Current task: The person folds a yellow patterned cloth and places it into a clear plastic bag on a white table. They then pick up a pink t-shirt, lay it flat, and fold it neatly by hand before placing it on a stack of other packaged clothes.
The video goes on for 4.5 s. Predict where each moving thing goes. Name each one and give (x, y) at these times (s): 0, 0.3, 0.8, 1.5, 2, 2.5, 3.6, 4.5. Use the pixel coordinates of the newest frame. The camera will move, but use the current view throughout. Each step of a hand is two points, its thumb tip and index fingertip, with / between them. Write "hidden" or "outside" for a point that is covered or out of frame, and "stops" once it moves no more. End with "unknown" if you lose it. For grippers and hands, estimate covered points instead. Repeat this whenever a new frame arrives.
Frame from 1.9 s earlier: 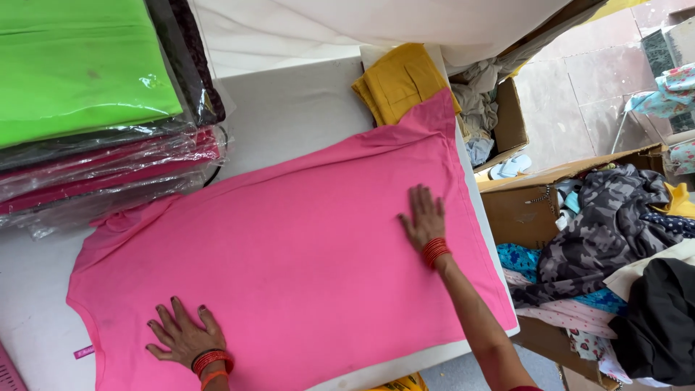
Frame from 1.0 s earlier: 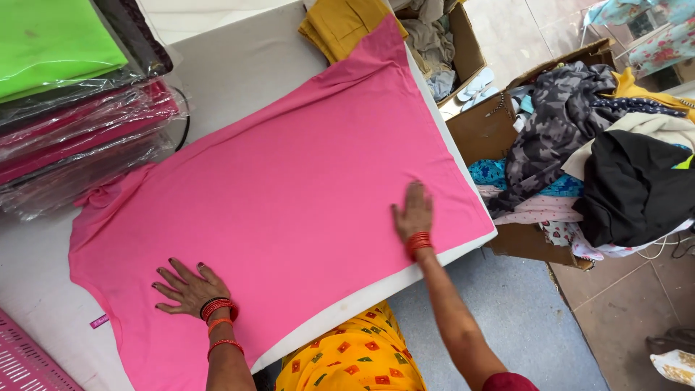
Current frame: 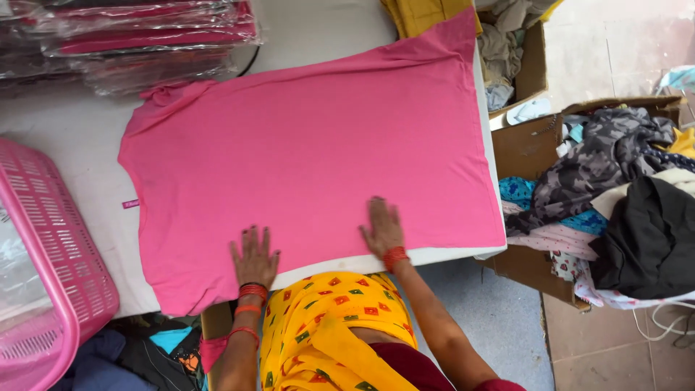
pink t-shirt: (315, 168) (315, 168) (330, 175) (310, 168) (308, 164) (305, 160) stops
left hand: (280, 249)/(267, 225) (194, 274)/(167, 263) (199, 302)/(162, 308) (185, 306)/(169, 311) (173, 301)/(146, 296) (162, 275)/(159, 266) (172, 213)/(167, 209) (172, 215)/(166, 212)
right hand: (360, 226)/(372, 200) (479, 218)/(506, 213) (488, 235)/(513, 224) (480, 238)/(480, 226) (497, 237)/(482, 223) (497, 198)/(490, 190) (465, 181)/(465, 175) (463, 179)/(475, 173)

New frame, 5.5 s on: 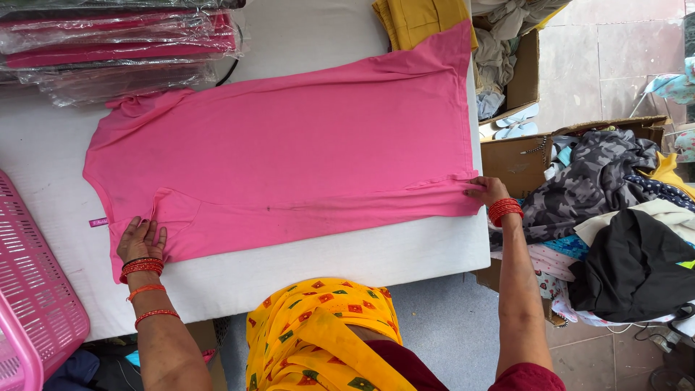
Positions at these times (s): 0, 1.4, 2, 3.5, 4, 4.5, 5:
pink t-shirt: (289, 163) (288, 161) (293, 161) (296, 156) (297, 148) (299, 158) (306, 161)
left hand: (147, 222)/(138, 216) (148, 222)/(139, 216) (151, 223)/(142, 217) (112, 250)/(89, 239) (145, 265)/(115, 259) (135, 256)/(123, 256) (121, 253)/(124, 249)
right hand: (463, 193)/(465, 187) (463, 187)/(465, 186) (471, 176)/(460, 158) (458, 160)/(475, 146) (466, 186)/(482, 189) (464, 191)/(471, 199) (476, 192)/(483, 194)

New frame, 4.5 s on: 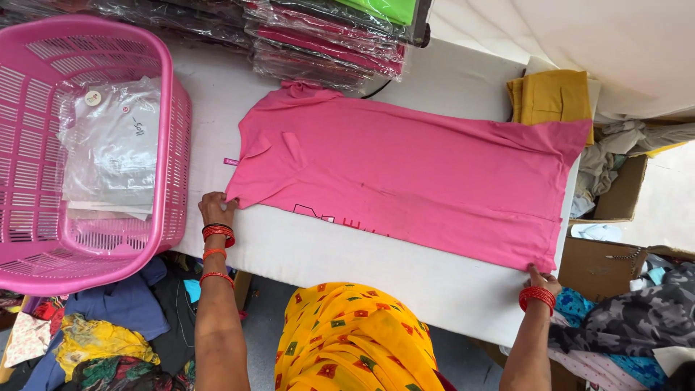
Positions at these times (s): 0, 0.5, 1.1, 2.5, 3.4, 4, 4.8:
pink t-shirt: (396, 174) (400, 179) (397, 180) (400, 211) (395, 205) stops
left hand: (235, 201)/(226, 197) (222, 195)/(224, 193) (224, 198)/(224, 196) (237, 226)/(225, 226) (239, 217)/(227, 211) (340, 241)/(339, 217) (354, 239)/(344, 215)
right hand: (532, 262)/(538, 272) (544, 268)/(549, 273) (539, 266)/(551, 276) (526, 288)/(553, 296) (473, 273)/(498, 266) (452, 265)/(463, 243) (455, 263)/(471, 240)

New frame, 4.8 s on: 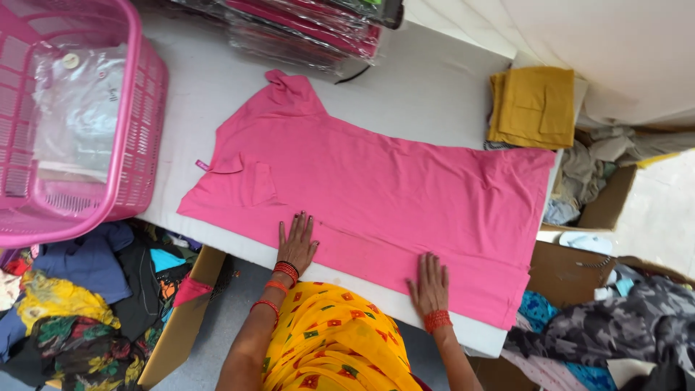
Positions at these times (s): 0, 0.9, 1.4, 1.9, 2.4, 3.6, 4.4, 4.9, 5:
pink t-shirt: (367, 209) (367, 209) (367, 209) (356, 212) (357, 214) (352, 211) stops
left hand: (315, 240)/(308, 214) (230, 168)/(223, 151) (228, 173)/(241, 151) (214, 161)/(222, 159) (201, 224)/(208, 217) (215, 196)/(210, 181) (261, 215)/(252, 189) (280, 223)/(263, 194) (280, 224)/(263, 194)
right hand: (415, 275)/(435, 253) (406, 265)/(427, 254) (309, 219)/(315, 198) (261, 194)/(265, 182) (268, 214)/(264, 209) (258, 209)/(258, 199) (257, 247)/(265, 216) (460, 263)/(486, 253) (486, 264)/(511, 256)

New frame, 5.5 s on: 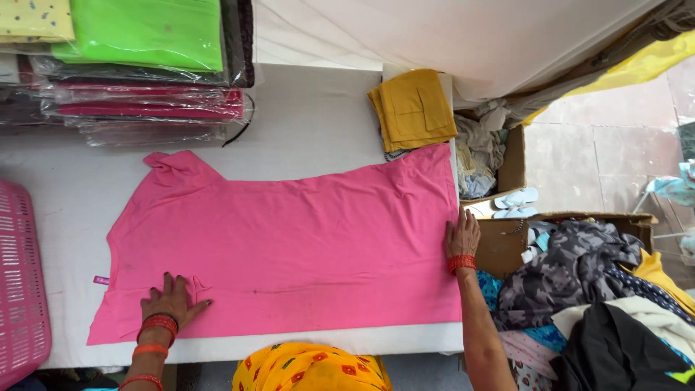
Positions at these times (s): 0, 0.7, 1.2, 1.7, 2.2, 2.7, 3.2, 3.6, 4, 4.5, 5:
pink t-shirt: (282, 255) (287, 243) (285, 245) (277, 243) (283, 264) (282, 280) (280, 278) (294, 287) (294, 284) (279, 282) (278, 284)
left hand: (204, 297)/(175, 274) (175, 168)/(180, 147) (168, 172)/(179, 166) (146, 193)/(151, 182) (121, 240)/(137, 222) (119, 288)/(143, 258) (124, 296)/(149, 266) (118, 305)/(135, 277) (108, 286)/(116, 267) (123, 237)/(93, 224) (121, 236)/(122, 228)
right hand: (449, 222)/(461, 204) (399, 163)/(384, 153) (411, 168)/(406, 155) (417, 163)/(411, 157) (444, 203)/(439, 202) (457, 246)/(450, 242) (463, 280)/(458, 269) (464, 292)/(461, 280) (446, 291)/(441, 278) (384, 313)/(388, 298) (384, 315)/(389, 300)

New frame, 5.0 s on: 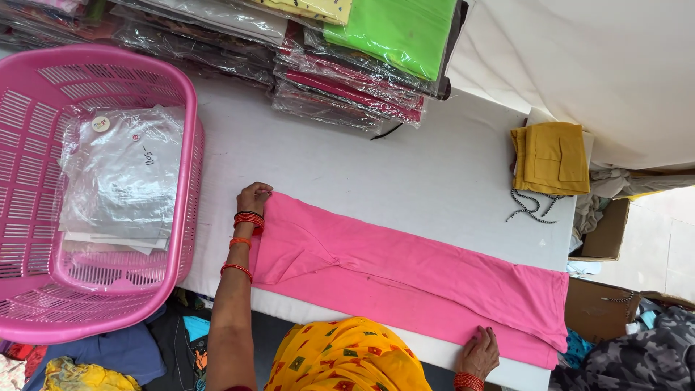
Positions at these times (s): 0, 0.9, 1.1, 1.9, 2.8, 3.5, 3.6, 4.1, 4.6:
left hand: (268, 195)/(270, 188) (316, 211)/(311, 196) (333, 222)/(316, 201) (266, 208)/(264, 202) (364, 233)/(333, 210) (372, 230)/(342, 203) (373, 231)/(343, 204) (286, 249)/(277, 231) (252, 251)/(241, 244)
right hand: (475, 336)/(483, 325) (449, 296)/(465, 281) (405, 267)/(422, 245) (550, 265)/(556, 263) (556, 265)/(576, 259) (494, 274)/(522, 267) (523, 296)/(549, 295) (436, 291)/(443, 279) (300, 254)/(308, 232)

